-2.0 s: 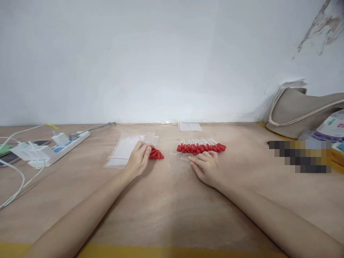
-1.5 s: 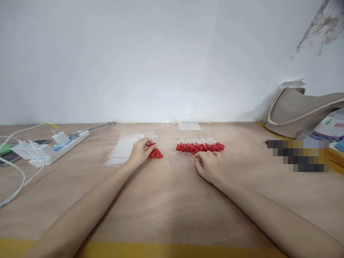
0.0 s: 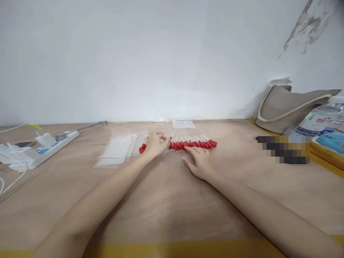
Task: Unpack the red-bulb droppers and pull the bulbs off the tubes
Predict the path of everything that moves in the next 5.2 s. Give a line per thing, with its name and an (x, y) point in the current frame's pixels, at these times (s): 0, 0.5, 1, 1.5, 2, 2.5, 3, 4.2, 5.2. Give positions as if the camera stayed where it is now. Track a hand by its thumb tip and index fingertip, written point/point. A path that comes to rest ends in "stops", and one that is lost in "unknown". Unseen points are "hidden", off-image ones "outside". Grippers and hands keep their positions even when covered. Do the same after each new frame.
red rubber bulb: (170, 140) (164, 162) (167, 165) (164, 168) (134, 138) (136, 144) hidden hidden hidden
clear glass dropper tube: (172, 129) (176, 160) (173, 165) (172, 167) (183, 151) (188, 156) hidden hidden hidden
red rubber bulb: hidden hidden hidden hidden hidden hidden hidden (169, 163) (169, 173)
clear glass dropper tube: hidden hidden hidden hidden hidden hidden hidden (180, 163) (175, 173)
left hand: (169, 139)/(166, 143) (160, 165)/(161, 163) (169, 166)/(171, 162) (167, 168)/(165, 170) (134, 141)/(140, 142) (137, 142)/(137, 143) (167, 150)/(166, 148) (164, 165)/(165, 163) (171, 172)/(169, 176)
right hand: (185, 157)/(185, 147) (180, 164)/(176, 154) (176, 164)/(174, 164) (177, 167)/(173, 167) (189, 154)/(186, 151) (192, 157)/(190, 157) (183, 159)/(185, 158) (180, 165)/(178, 160) (179, 175)/(176, 175)

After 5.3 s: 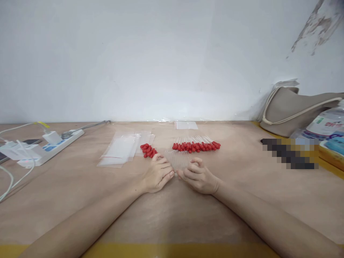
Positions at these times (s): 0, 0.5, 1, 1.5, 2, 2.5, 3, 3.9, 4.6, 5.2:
red rubber bulb: (173, 173) (169, 172) (172, 168) (157, 159) (137, 148) (140, 145) (140, 145) hidden hidden hidden
clear glass dropper tube: (178, 174) (175, 173) (178, 169) (189, 156) (193, 157) hidden hidden hidden hidden hidden
red rubber bulb: hidden hidden hidden hidden hidden hidden (177, 146) (166, 163) (171, 169) (163, 168)
clear glass dropper tube: hidden hidden hidden hidden hidden hidden hidden (179, 161) (177, 169) (182, 167)
left hand: (173, 172)/(171, 178) (171, 169)/(167, 177) (173, 167)/(172, 169) (156, 156)/(158, 162) (139, 149)/(137, 148) (138, 148)/(139, 145) (181, 151)/(179, 148) (163, 165)/(165, 164) (173, 168)/(172, 170) (165, 167)/(163, 174)
right hand: (183, 176)/(178, 177) (183, 174)/(176, 174) (180, 169)/(182, 171) (195, 160)/(190, 157) (198, 161)/(194, 160) (188, 164)/(188, 161) (195, 157)/(191, 157) (186, 167)/(184, 154) (180, 170)/(180, 170) (190, 167)/(185, 166)

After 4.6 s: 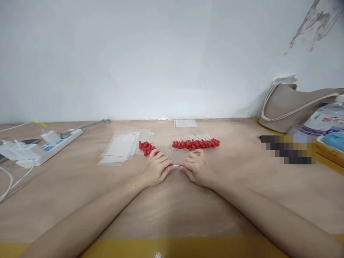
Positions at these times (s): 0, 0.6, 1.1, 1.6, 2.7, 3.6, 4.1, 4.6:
red rubber bulb: (171, 166) (163, 165) (133, 144) (139, 144) hidden hidden hidden hidden
clear glass dropper tube: (177, 166) (182, 164) (193, 152) (191, 157) hidden hidden hidden hidden
red rubber bulb: hidden hidden hidden hidden (176, 143) (166, 155) (174, 161) (174, 166)
clear glass dropper tube: hidden hidden hidden hidden hidden (179, 148) (184, 161) (180, 166)
left hand: (174, 166)/(173, 167) (165, 164)/(163, 171) (136, 144)/(134, 137) (142, 148)/(138, 142) (176, 143)/(175, 142) (161, 158)/(162, 157) (167, 164)/(170, 162) (175, 166)/(175, 167)
right hand: (180, 167)/(180, 167) (190, 165)/(185, 163) (200, 156)/(196, 154) (196, 158)/(193, 158) (198, 151)/(196, 153) (192, 169)/(189, 153) (186, 162)/(184, 159) (183, 167)/(184, 169)

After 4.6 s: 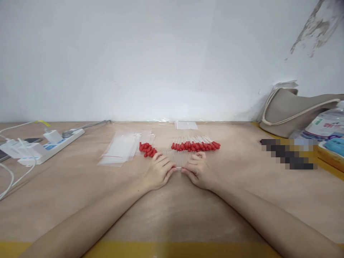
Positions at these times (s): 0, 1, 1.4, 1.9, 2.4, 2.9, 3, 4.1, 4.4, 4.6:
red rubber bulb: (174, 168) (169, 175) (154, 160) (137, 141) (141, 145) hidden hidden hidden hidden hidden
clear glass dropper tube: (180, 168) (177, 176) (189, 156) (193, 156) hidden hidden hidden hidden hidden hidden
red rubber bulb: hidden hidden hidden hidden hidden hidden hidden (170, 148) (170, 154) (172, 157)
clear glass dropper tube: hidden hidden hidden hidden hidden hidden hidden (179, 141) (183, 146) (190, 152)
left hand: (175, 168)/(175, 169) (172, 171)/(168, 183) (154, 156)/(155, 165) (140, 142)/(137, 140) (140, 144)/(139, 143) (147, 141)/(147, 140) (160, 145)/(160, 144) (168, 153)/(169, 151) (165, 159)/(168, 157) (165, 160)/(170, 157)
right hand: (183, 169)/(184, 171) (188, 177)/(178, 178) (197, 162)/(192, 159) (198, 158)/(195, 158) (188, 164)/(190, 159) (195, 160)/(191, 155) (193, 160)/(190, 155) (192, 175)/(189, 155) (197, 157)/(195, 148) (204, 150)/(200, 146)

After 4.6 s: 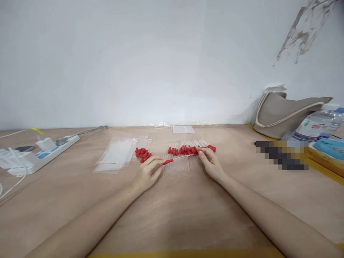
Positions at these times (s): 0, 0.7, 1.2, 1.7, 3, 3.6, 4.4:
red rubber bulb: (168, 162) (173, 172) (170, 179) (164, 178) (133, 143) hidden hidden
clear glass dropper tube: (186, 156) (178, 172) (177, 178) (178, 176) (189, 165) hidden hidden
red rubber bulb: hidden hidden hidden hidden hidden (182, 146) (169, 166)
left hand: (162, 166)/(166, 163) (174, 172)/(174, 172) (173, 174)/(168, 187) (165, 170)/(159, 185) (136, 140)/(138, 141) (186, 148)/(183, 148) (164, 170)/(167, 167)
right hand: (199, 154)/(196, 150) (179, 172)/(181, 175) (185, 179)/(177, 181) (191, 176)/(183, 176) (189, 167)/(189, 163) (194, 162)/(189, 158) (192, 164)/(187, 157)

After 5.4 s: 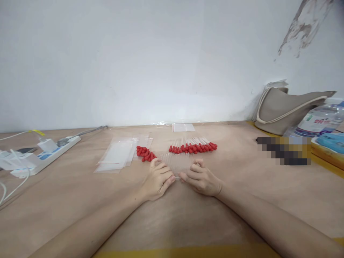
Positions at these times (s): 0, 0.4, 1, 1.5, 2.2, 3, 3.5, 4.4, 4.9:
red rubber bulb: (173, 178) (154, 165) (147, 150) hidden hidden hidden hidden hidden hidden
clear glass dropper tube: (179, 178) (189, 162) (199, 158) hidden hidden hidden hidden hidden hidden
red rubber bulb: hidden hidden hidden hidden (189, 145) (171, 161) (170, 170) (158, 176) (150, 172)
clear glass dropper tube: hidden hidden hidden hidden hidden (185, 154) (181, 170) (184, 172) (198, 153)
left hand: (174, 176)/(172, 182) (157, 164)/(157, 175) (150, 151)/(149, 151) (157, 153)/(156, 153) (193, 151)/(192, 145) (168, 164)/(169, 161) (170, 172)/(174, 165) (160, 177)/(158, 184) (144, 163)/(146, 161)
right hand: (185, 179)/(178, 177) (197, 168)/(188, 163) (203, 161)/(199, 159) (194, 163)/(191, 160) (199, 159)/(194, 153) (196, 156)/(195, 147) (182, 171)/(179, 169) (192, 176)/(183, 174) (203, 157)/(199, 153)

